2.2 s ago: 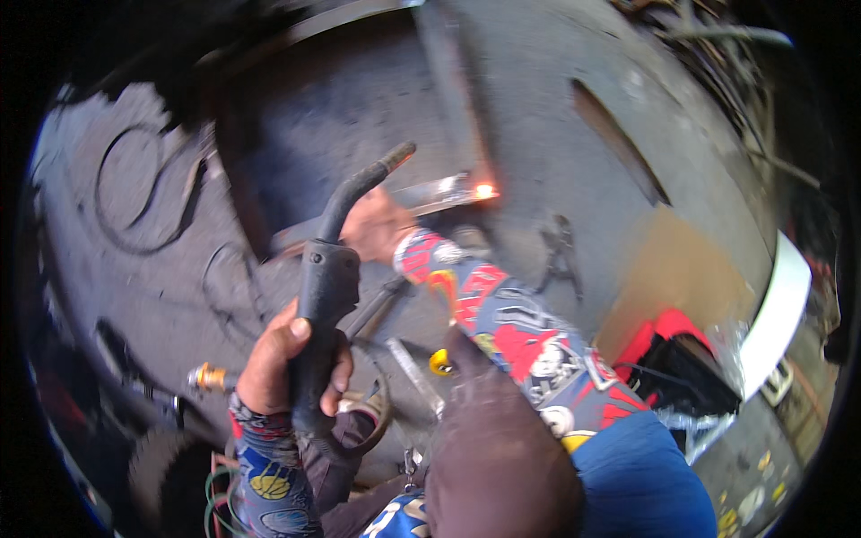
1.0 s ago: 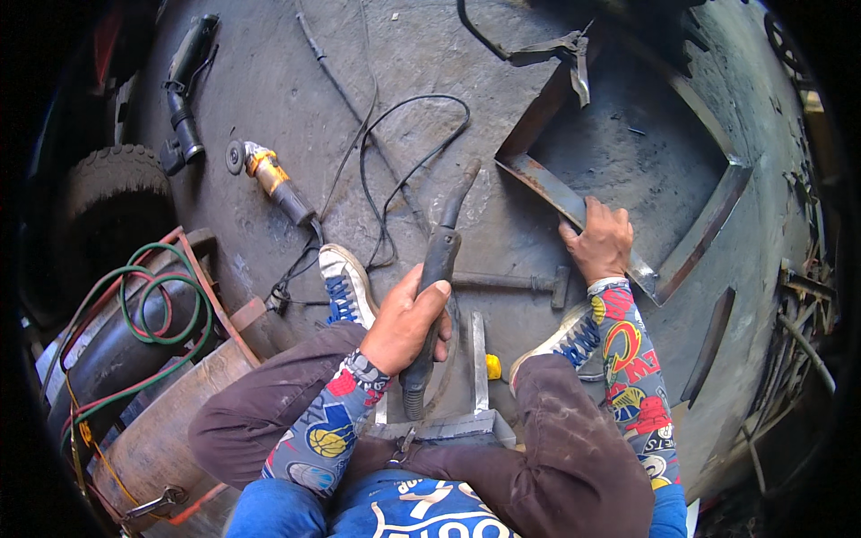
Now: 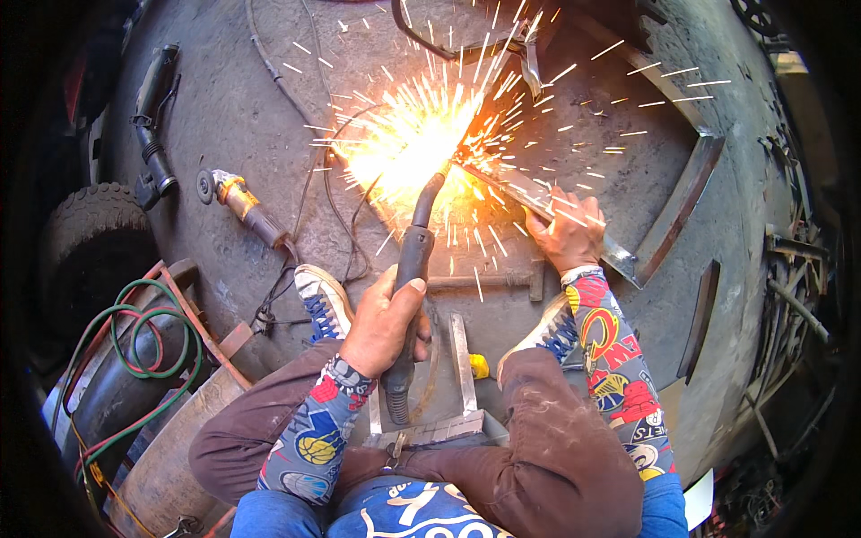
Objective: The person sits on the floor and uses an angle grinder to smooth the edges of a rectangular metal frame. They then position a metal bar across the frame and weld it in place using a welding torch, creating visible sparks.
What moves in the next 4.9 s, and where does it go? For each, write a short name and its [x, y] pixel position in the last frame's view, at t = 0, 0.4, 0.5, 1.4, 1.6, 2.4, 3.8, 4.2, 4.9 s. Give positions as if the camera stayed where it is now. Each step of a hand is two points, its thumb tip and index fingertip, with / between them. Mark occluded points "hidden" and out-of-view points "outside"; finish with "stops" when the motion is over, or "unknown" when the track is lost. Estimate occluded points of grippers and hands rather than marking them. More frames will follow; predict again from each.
black welding torch: [412, 264] [411, 259] [412, 259] [401, 260] [401, 265] [412, 260] [438, 245] [458, 238] [462, 224]
left hand: [421, 280]/[425, 279] [420, 273]/[424, 280] [419, 275]/[425, 279] [415, 277]/[421, 270] [410, 279]/[415, 269] [419, 275]/[422, 273] [442, 262]/[444, 262] [464, 252]/[459, 260] [463, 235]/[466, 259]
right hand: [534, 213]/[556, 190] [533, 212]/[555, 193] [533, 211]/[556, 193] [533, 215]/[567, 176] [535, 215]/[576, 175] [544, 215]/[587, 180] [538, 213]/[554, 204] [523, 220]/[538, 212] [468, 247]/[474, 207]

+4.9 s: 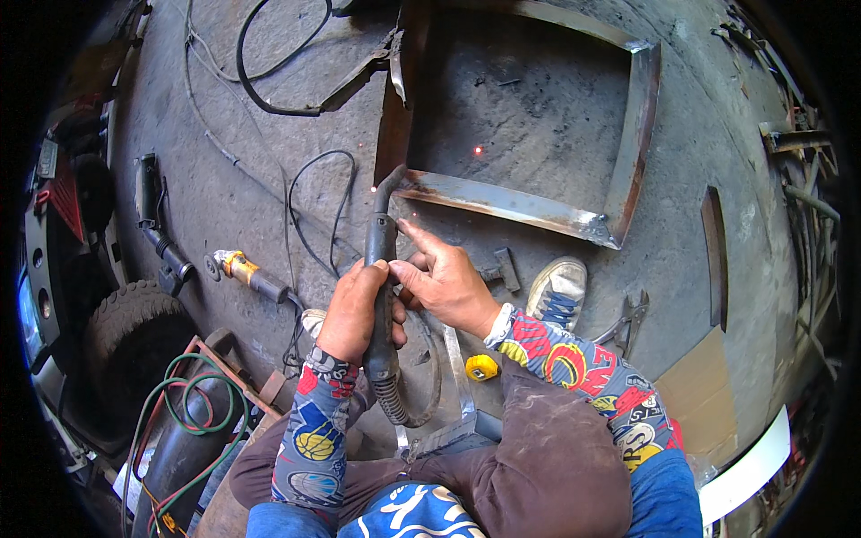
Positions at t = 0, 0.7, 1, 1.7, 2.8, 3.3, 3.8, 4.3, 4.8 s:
black welding torch: [379, 250] [379, 249] [378, 249] [372, 254] [369, 238] [371, 239] [371, 243] [317, 283] [322, 298]
left hand: [379, 260]/[398, 278] [379, 260]/[396, 276] [379, 260]/[396, 278] [368, 265]/[389, 285] [378, 234]/[380, 267] [381, 238]/[383, 268] [379, 243]/[380, 272] [320, 301]/[330, 303] [329, 313]/[331, 307]
right hand: [394, 268]/[402, 226] [394, 267]/[401, 225] [394, 267]/[401, 225] [386, 271]/[390, 220] [380, 253]/[376, 236] [382, 255]/[379, 240] [381, 266]/[379, 238] [381, 309]/[369, 253] [480, 206]/[479, 183]

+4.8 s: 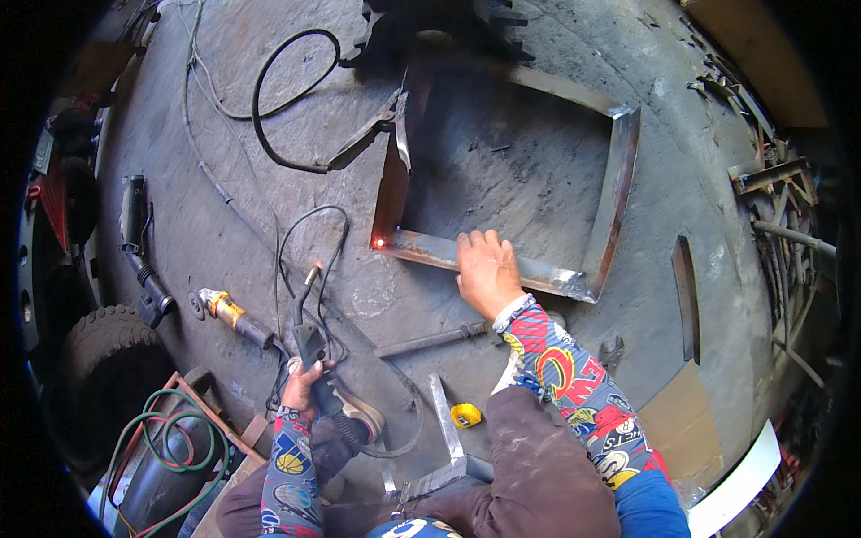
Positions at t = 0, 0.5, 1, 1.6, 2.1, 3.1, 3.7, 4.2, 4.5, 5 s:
rectangular metal frame: [506, 172] [515, 191] [520, 196] [518, 197] [518, 193] [607, 221] [532, 174] [533, 177] [516, 183] [464, 199]
locking pliers ground clamp with cable: [385, 126] [385, 126] [385, 126] [402, 169] [398, 169] [319, 297] [289, 303] [325, 329] [344, 335] [306, 315]
left hand: [317, 361]/[317, 354] [286, 321]/[274, 320] [383, 200]/[328, 153] [442, 211]/[355, 161] [428, 212]/[364, 206] [305, 345]/[288, 309] [267, 349]/[271, 319] [312, 367]/[328, 348] [331, 372]/[338, 356] [305, 359]/[296, 344]
right hand: [465, 265]/[465, 243] [490, 286]/[486, 271] [502, 300]/[495, 275] [497, 301]/[494, 278] [496, 301]/[494, 277] [532, 265]/[563, 270] [424, 125]/[450, 137] [516, 305]/[529, 277] [502, 296]/[515, 283] [411, 309]/[438, 291]

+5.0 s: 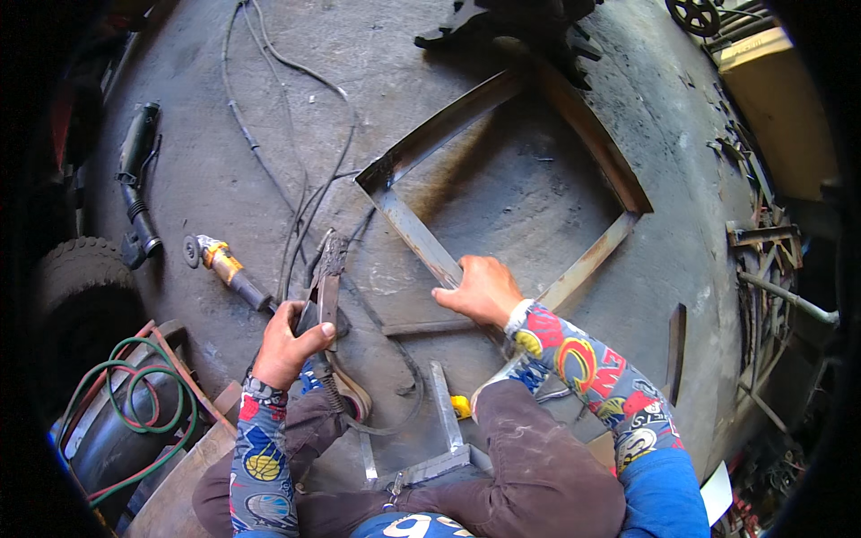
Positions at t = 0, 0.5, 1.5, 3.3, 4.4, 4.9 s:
rectangular metal frame: [503, 199] [491, 192] [479, 189] [473, 201] [508, 217] [511, 207]
locking pliers ground clamp with cable: [327, 280] [329, 157] [351, 133] [365, 148] [365, 148] [371, 133]
metal hammer: [430, 327] [430, 327] [430, 327] [403, 341] [391, 352] [391, 352]
left hand: [327, 325]/[311, 309] [299, 209]/[288, 167] [343, 148]/[336, 106] [401, 362]/[394, 380] [303, 298]/[306, 297] [360, 175]/[342, 125]
right hand: [441, 292]/[467, 280] [397, 268]/[431, 263] [396, 255]/[425, 242] [564, 370]/[565, 364] [500, 326]/[515, 308] [523, 332]/[530, 297]

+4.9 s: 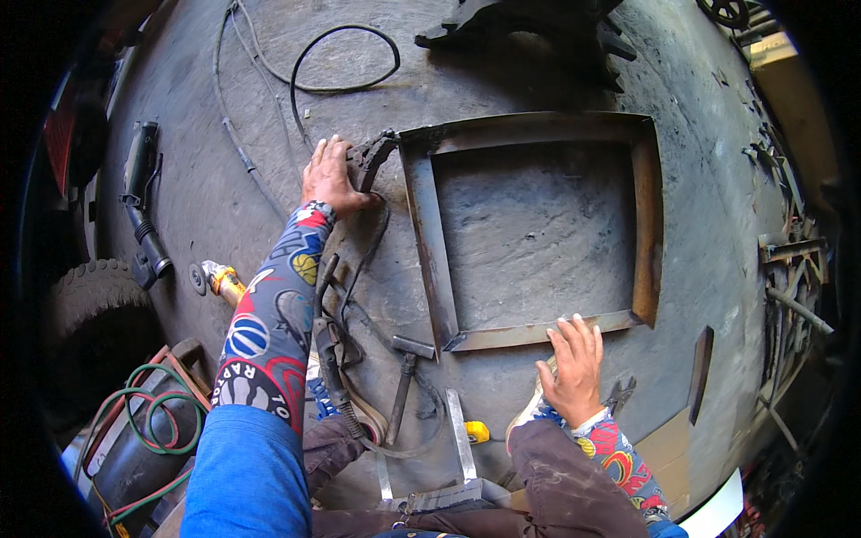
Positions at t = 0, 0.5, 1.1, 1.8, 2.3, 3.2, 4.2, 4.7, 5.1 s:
locking pliers ground clamp with cable: [370, 156] [380, 121] stops
rusty angle iron bar: [700, 374] [700, 374] [698, 370] [734, 379] [558, 361] [555, 335] [562, 346] [569, 350] [523, 366]
left hand: [366, 195]/[342, 140] [316, 150]/[335, 103] [337, 150]/[350, 114] [512, 411]/[509, 411] [500, 369]/[520, 380] [493, 341]/[501, 346] [495, 353]/[505, 352] [523, 358]/[531, 358] [450, 373]/[460, 376]
right hand: [543, 365]/[552, 331] [565, 363]/[580, 337] [694, 378]/[710, 381] [770, 380]/[757, 391] [603, 347]/[598, 352] [589, 326]/[595, 327] [599, 336]/[596, 329] [616, 330]/[604, 329] [646, 332]/[634, 345]

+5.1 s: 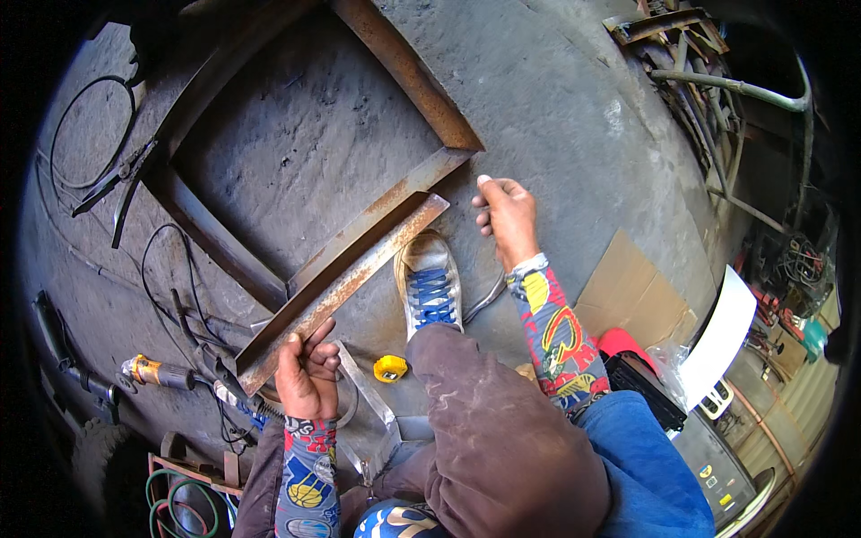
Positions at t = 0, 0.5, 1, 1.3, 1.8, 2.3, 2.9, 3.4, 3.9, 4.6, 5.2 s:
rusty angle iron bar: [343, 289] [387, 229] [386, 226] [386, 225] [382, 224] [379, 231] [378, 224] [381, 219] [386, 211] [377, 224] [380, 227]
left hand: [289, 334]/[304, 331] [334, 278]/[345, 270] [331, 274]/[345, 266] [328, 273]/[343, 266] [322, 272]/[335, 266] [338, 264]/[359, 259] [337, 280]/[342, 272] [336, 278]/[344, 270] [334, 277]/[338, 270] [325, 280]/[335, 277] [317, 280]/[327, 275]
right hand: [487, 175]/[483, 196] [417, 190]/[418, 204] [413, 189]/[412, 200] [415, 191]/[417, 204] [422, 170]/[423, 188] [430, 165]/[435, 171] [445, 152]/[447, 157] [455, 144]/[456, 148] [465, 131]/[461, 137] [450, 157]/[455, 156] [432, 171]/[446, 166]

